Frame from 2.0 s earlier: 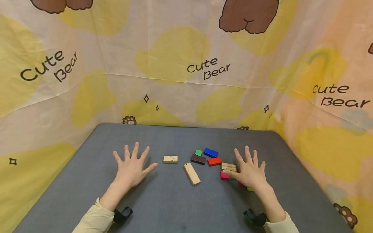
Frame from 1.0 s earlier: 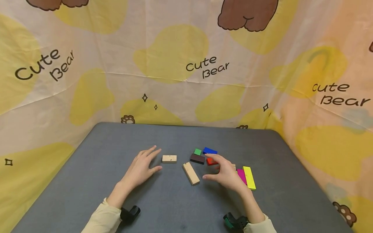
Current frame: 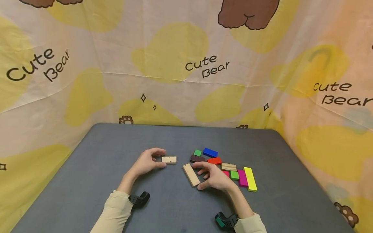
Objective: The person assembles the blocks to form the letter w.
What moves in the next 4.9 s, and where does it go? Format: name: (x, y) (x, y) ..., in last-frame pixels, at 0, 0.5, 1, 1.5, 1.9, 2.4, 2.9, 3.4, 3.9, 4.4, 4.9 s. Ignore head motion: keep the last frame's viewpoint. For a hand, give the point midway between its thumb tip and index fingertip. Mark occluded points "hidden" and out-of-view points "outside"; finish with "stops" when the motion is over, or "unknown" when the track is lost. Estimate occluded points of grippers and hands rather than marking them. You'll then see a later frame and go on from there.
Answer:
long plain wooden block: (191, 175) (191, 175) (191, 175) (191, 175) (189, 177) (188, 179) (185, 180) (180, 180) stops
right hand: (193, 175) (192, 176) (192, 176) (192, 176) (191, 180) (189, 183) (186, 185) (180, 185) stops

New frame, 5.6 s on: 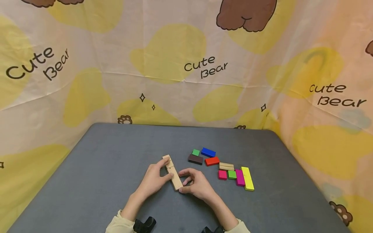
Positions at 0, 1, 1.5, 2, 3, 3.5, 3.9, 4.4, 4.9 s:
right hand: (177, 183) (211, 174) (222, 174) stops

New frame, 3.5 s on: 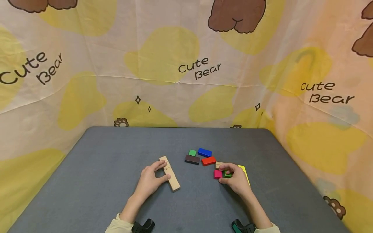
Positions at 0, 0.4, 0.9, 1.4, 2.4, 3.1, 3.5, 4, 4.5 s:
pink square block: (218, 174) (218, 174) (218, 174) (217, 174) (190, 186) (184, 190) stops
right hand: (218, 175) (217, 175) (217, 175) (217, 174) (189, 185) (182, 190) stops

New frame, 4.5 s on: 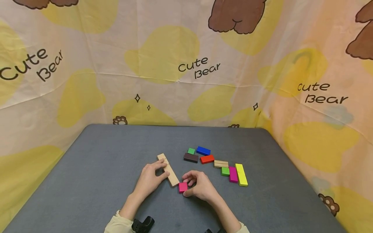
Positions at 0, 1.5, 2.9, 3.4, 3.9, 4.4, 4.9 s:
dark brown block: (191, 158) (188, 159) (186, 160) (190, 160) (195, 171) (190, 173) (188, 175)
right hand: (181, 187) (191, 159) (184, 160) (188, 160) (193, 171) (189, 173) (188, 174)

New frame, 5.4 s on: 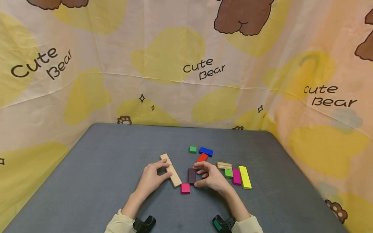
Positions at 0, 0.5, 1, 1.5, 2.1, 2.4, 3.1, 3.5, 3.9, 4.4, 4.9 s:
right hand: (192, 175) (192, 175) (192, 175) (193, 175) (194, 174) (201, 165) (203, 159) (201, 160) (200, 160) (199, 159) (195, 160)

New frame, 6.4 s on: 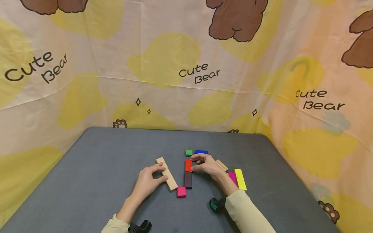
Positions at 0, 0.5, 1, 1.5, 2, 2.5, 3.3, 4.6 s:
right hand: (188, 164) (188, 164) (188, 164) (188, 164) (190, 161) (190, 154) (189, 154) (193, 155)

